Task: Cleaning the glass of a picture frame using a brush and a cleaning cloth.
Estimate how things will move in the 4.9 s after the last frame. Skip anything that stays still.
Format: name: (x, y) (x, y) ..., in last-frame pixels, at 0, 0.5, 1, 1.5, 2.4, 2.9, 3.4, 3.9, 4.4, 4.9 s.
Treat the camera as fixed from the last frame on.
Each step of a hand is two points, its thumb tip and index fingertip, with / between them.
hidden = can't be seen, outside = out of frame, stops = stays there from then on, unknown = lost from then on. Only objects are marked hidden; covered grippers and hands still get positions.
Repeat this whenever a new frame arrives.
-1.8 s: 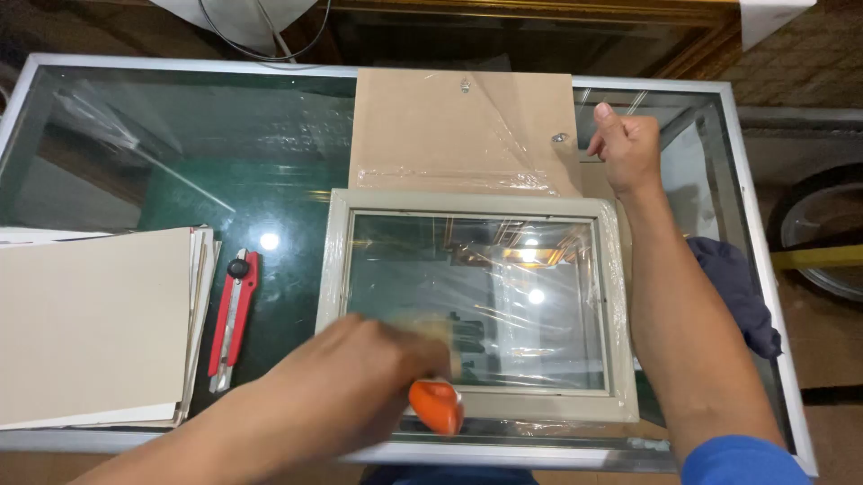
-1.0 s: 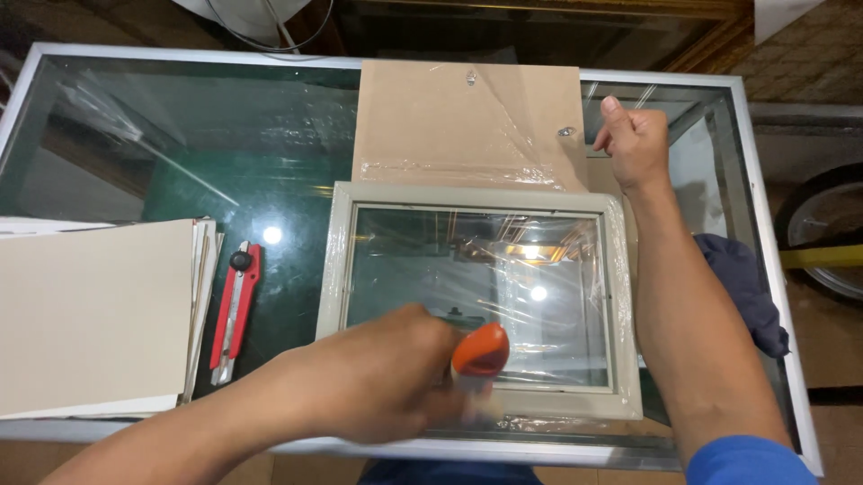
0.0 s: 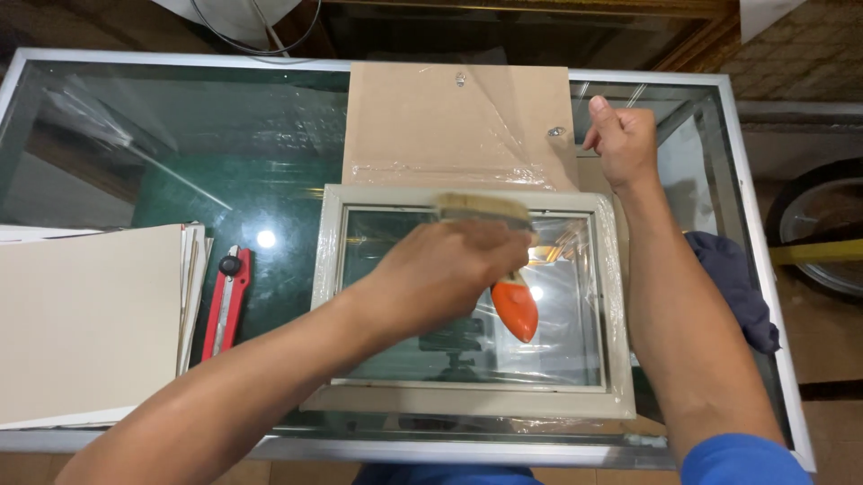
wide paintbrush with orange-tipped handle: (499, 256) (533, 383) (592, 435) (598, 336) (618, 386) (615, 304) (595, 341) (417, 294) (550, 342) (434, 270)
left hand: (491, 292)/(539, 276) (483, 362)/(505, 350) (557, 420)/(553, 407) (586, 339)/(608, 333) (634, 431)/(644, 418) (620, 321)/(635, 316) (581, 363)/(601, 344) (419, 332)/(426, 317) (545, 370)/(554, 351) (446, 291)/(443, 260)

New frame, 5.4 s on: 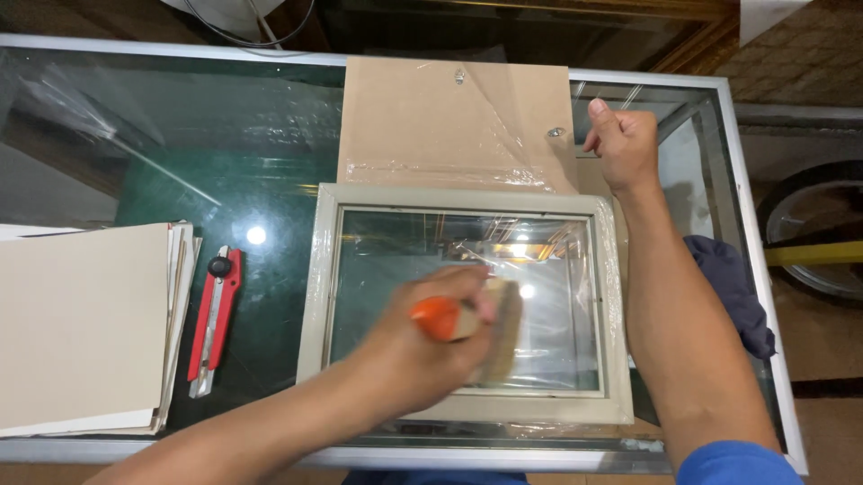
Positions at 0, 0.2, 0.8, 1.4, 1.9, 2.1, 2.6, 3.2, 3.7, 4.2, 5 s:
wide paintbrush with orange-tipped handle: (475, 323) (336, 321) (552, 258) (286, 281) (547, 228) (448, 223) (290, 241) (387, 194) (370, 250) (386, 354) (388, 446)
left hand: (478, 339)/(476, 329) (341, 347)/(354, 329) (569, 266)/(570, 252) (310, 304)/(327, 297) (558, 227)/(562, 212) (466, 226)/(456, 203) (310, 268)/(308, 229) (403, 208)/(389, 160) (333, 175)/(333, 173) (347, 182)/(333, 192) (347, 178)/(333, 190)
right hand: (596, 104)/(588, 148) (597, 106)/(589, 149) (599, 104)/(587, 148) (591, 106)/(582, 149) (596, 105)/(584, 148) (595, 107)/(585, 150) (597, 106)/(589, 149) (468, 196)/(464, 150) (403, 244)/(380, 223) (384, 383)/(349, 350) (391, 455)/(354, 435)

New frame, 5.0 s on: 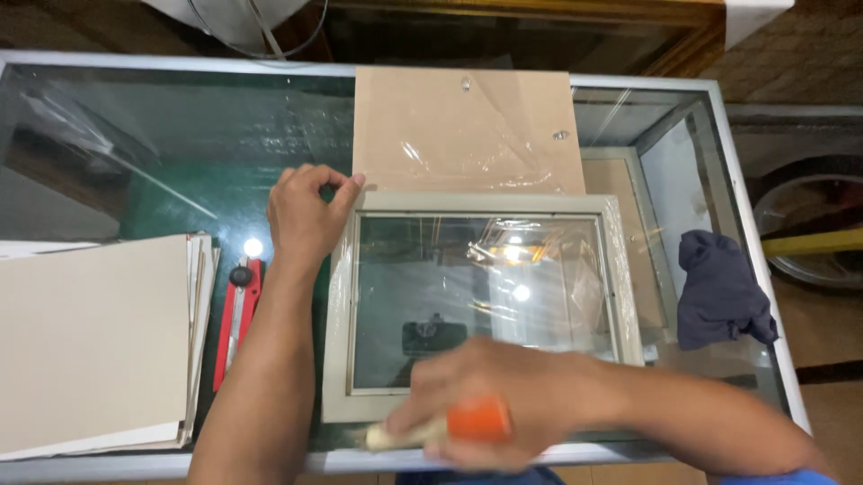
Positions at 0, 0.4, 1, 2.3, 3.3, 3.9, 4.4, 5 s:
wide paintbrush with orange-tipped handle: (431, 428) (515, 195) (530, 246) (594, 356) (621, 209) (426, 226) (653, 242) (635, 287)
left hand: (357, 178)/(343, 191) (361, 179)/(342, 189) (363, 182)/(341, 192) (377, 188)/(352, 193) (354, 180)/(348, 180) stops
right hand: (436, 437)/(397, 421) (501, 212)/(481, 190) (515, 267)/(494, 238) (588, 375)/(532, 358) (594, 222)/(586, 185) (418, 249)/(410, 220) (635, 260)/(627, 240) (638, 308)/(612, 277)

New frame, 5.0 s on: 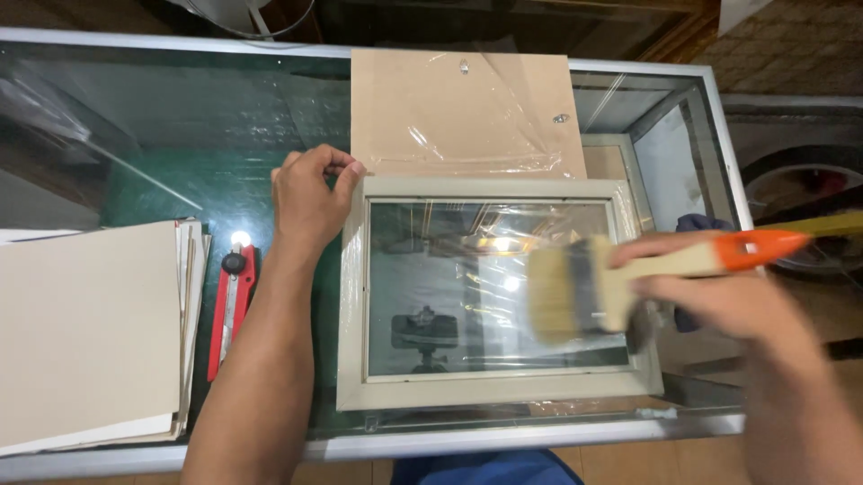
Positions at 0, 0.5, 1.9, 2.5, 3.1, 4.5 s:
wide paintbrush with orange-tipped handle: (641, 273) (461, 326) (679, 274) (616, 257) (461, 239) (658, 274)
right hand: (644, 294)/(617, 264) (469, 345)/(447, 317) (661, 301)/(646, 275) (605, 269)/(586, 251) (469, 249)/(452, 231) (664, 300)/(634, 269)

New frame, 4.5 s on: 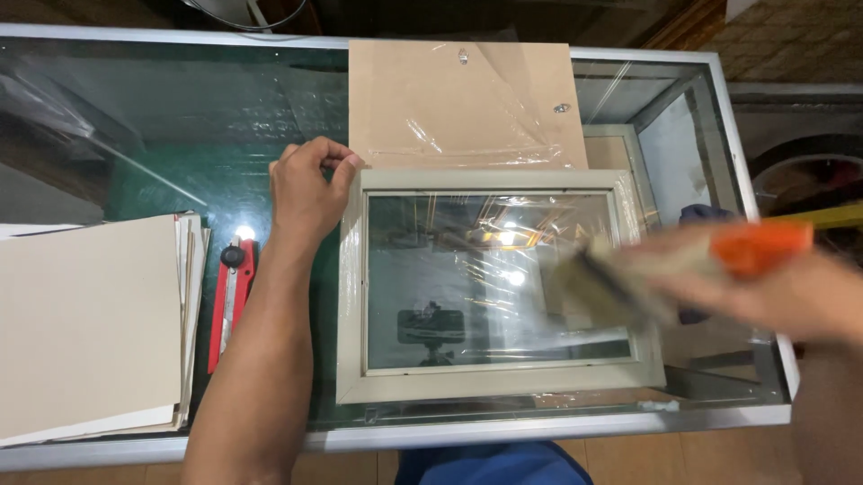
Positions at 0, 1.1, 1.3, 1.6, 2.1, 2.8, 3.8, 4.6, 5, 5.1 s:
wide paintbrush with orange-tipped handle: (661, 267) (488, 298) (490, 162) (435, 338) (424, 381) (430, 344) (501, 235) (513, 199) (542, 436) (525, 366)
right hand: (666, 293)/(636, 262) (484, 321)/(503, 303) (478, 191)/(477, 166) (447, 361)/(439, 331) (446, 379)/(403, 361) (440, 333)/(422, 321) (493, 264)/(486, 246) (508, 224)/(513, 205) (551, 429)/(530, 422) (537, 384)/(527, 364)

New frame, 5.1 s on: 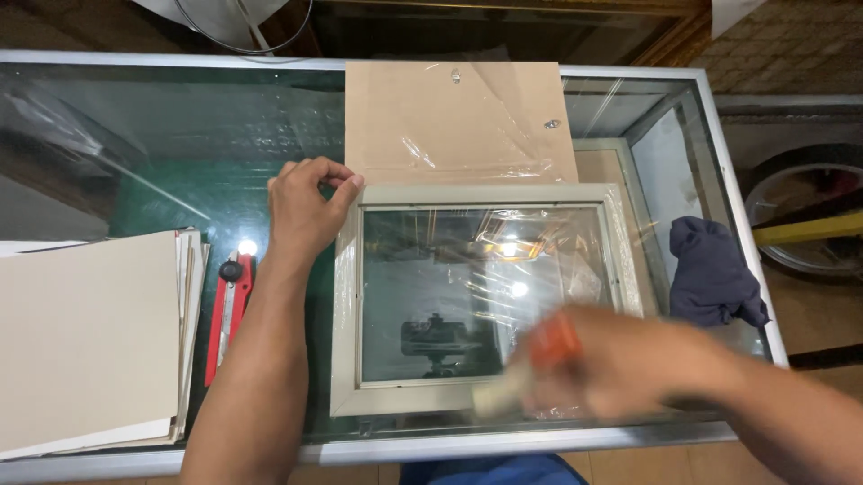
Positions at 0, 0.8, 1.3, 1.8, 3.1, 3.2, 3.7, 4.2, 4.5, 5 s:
wide paintbrush with orange-tipped handle: (523, 375) (545, 268) (610, 425) (593, 235) (634, 226) (649, 179) (621, 385) (606, 351) (636, 214) (634, 360)
right hand: (534, 393)/(525, 373) (535, 285)/(561, 288) (598, 425)/(563, 411) (584, 247)/(576, 232) (621, 250)/(610, 229) (618, 205)/(612, 184) (603, 393)/(582, 383) (602, 351)/(596, 350) (631, 236)/(622, 220) (633, 380)/(603, 365)

